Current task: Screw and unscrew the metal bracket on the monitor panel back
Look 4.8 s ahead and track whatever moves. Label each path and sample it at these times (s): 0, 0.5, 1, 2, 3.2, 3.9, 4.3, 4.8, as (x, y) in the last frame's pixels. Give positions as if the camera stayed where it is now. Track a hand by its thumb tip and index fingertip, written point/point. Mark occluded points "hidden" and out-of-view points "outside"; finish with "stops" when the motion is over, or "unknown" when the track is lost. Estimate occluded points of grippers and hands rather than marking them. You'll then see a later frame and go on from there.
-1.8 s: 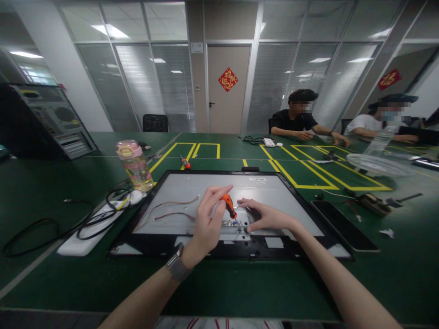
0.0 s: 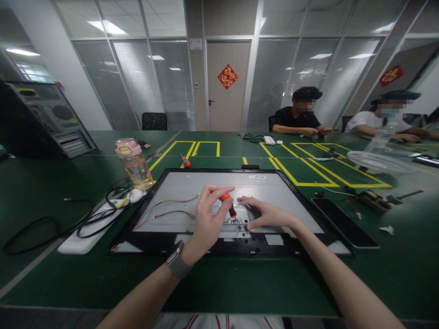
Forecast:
orange and black screwdriver: (230, 207) (231, 206) (229, 204) (230, 206) (232, 204) (210, 192) (212, 194) (212, 195)
left hand: (229, 198)/(233, 189) (227, 197)/(233, 188) (223, 196)/(231, 185) (230, 199)/(233, 190) (232, 201)/(232, 185) (214, 188)/(212, 176) (216, 191)/(215, 179) (216, 190)/(215, 179)

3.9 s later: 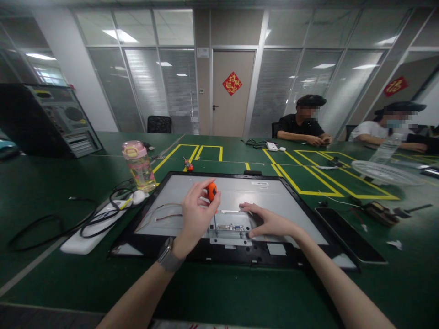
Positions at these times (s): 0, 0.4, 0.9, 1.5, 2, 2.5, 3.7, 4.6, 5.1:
orange and black screwdriver: (213, 196) (215, 199) (215, 200) (214, 199) (214, 199) (214, 199) (216, 207) (205, 203) (211, 205)
left hand: (217, 193)/(215, 181) (219, 196)/(219, 184) (218, 195)/(218, 184) (218, 195)/(218, 184) (218, 195)/(218, 183) (218, 195)/(217, 183) (214, 194)/(225, 194) (204, 191)/(210, 185) (210, 191)/(219, 189)

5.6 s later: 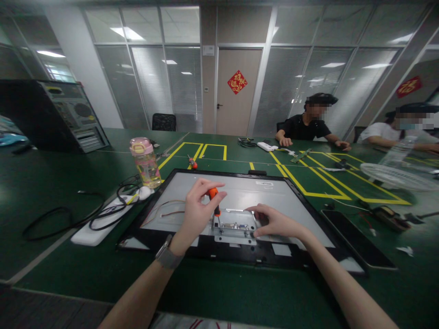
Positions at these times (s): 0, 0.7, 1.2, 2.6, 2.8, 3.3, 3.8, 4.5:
left hand: (224, 192)/(224, 186) (227, 197)/(230, 189) (222, 192)/(230, 192) (213, 185)/(223, 184) (222, 190)/(226, 190) (223, 193)/(227, 182) (222, 193)/(225, 187) (218, 191)/(227, 188)

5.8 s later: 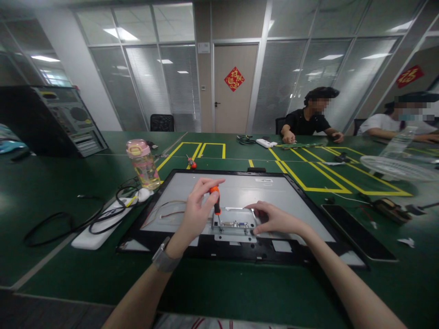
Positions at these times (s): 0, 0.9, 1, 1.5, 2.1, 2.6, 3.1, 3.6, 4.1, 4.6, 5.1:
left hand: (216, 190)/(225, 183) (223, 193)/(227, 188) (218, 189)/(227, 185) (225, 196)/(227, 186) (219, 193)/(230, 184) (222, 194)/(227, 187) (220, 192)/(228, 185) stops

